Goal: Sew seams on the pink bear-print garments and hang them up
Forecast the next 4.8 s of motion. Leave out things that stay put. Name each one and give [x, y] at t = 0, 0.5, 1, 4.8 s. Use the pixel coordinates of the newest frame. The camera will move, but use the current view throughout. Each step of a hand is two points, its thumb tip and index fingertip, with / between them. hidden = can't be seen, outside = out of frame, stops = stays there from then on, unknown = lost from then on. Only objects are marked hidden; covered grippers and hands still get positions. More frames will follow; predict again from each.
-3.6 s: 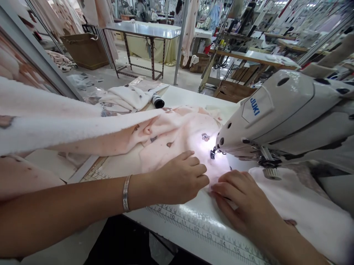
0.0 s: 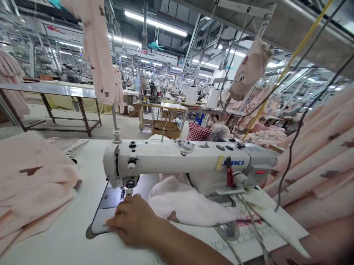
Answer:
pink bear-print garment: hidden hidden [71, 261] outside

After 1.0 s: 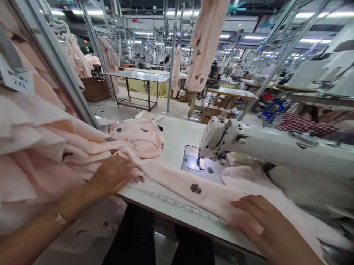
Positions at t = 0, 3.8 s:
pink bear-print garment: [185, 188] [189, 196]
left hand: [130, 168]/[133, 164] [186, 183]/[184, 181]

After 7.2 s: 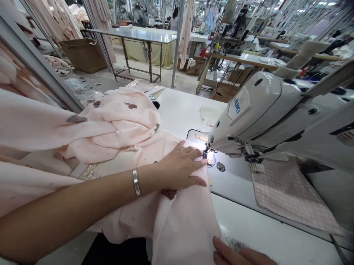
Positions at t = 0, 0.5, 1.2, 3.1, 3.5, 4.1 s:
pink bear-print garment: [180, 210] [163, 185] [155, 182] hidden [153, 229] [147, 228]
left hand: [207, 183]/[209, 162] [206, 224]/[200, 197] [194, 156]/[203, 142] unknown

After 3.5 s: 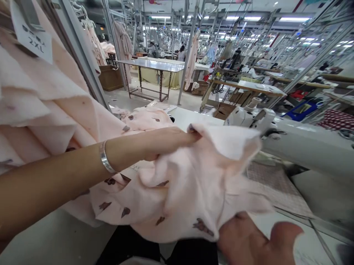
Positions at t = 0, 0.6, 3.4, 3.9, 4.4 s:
pink bear-print garment: [185, 184] [184, 179] [184, 191] [182, 184] [175, 169]
right hand: [259, 225]/[215, 193] [240, 194]/[230, 188] unknown

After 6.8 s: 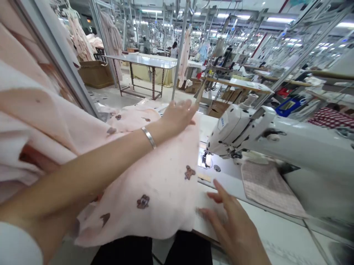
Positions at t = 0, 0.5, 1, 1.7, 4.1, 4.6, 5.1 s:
pink bear-print garment: [155, 184] [160, 185] [159, 186] [158, 190] hidden [174, 168] [177, 183]
left hand: [194, 120]/[196, 114] [191, 166]/[188, 168] [193, 165]/[189, 168] [192, 164]/[190, 165] unknown
right hand: [208, 213]/[216, 187] [195, 211]/[188, 201] [192, 207]/[187, 197] [200, 196]/[192, 198] [161, 153]/[159, 144] [221, 190]/[214, 179] [204, 197]/[201, 180]

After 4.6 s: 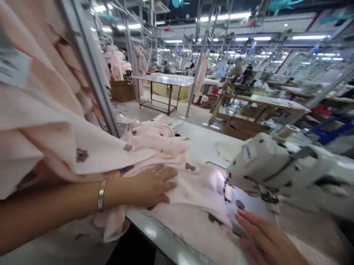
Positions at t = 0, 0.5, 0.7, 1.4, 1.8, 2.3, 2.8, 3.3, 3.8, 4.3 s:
pink bear-print garment: [185, 199] [188, 218] [186, 188] [185, 185] [183, 183] [183, 173] [181, 187] [186, 234] [190, 242] [191, 235]
left hand: [171, 198]/[178, 188] [213, 204]/[214, 206] [213, 227]/[213, 220] [210, 233]/[211, 224] [215, 229]/[222, 218] [217, 214]/[224, 203] [200, 194]/[204, 187] [224, 213]/[225, 205] [226, 221]/[221, 202] [224, 209]/[223, 200]
right hand: [249, 245]/[237, 224] [223, 246]/[218, 220] [234, 242]/[233, 235] [241, 226]/[234, 214] [240, 207]/[243, 214] unknown

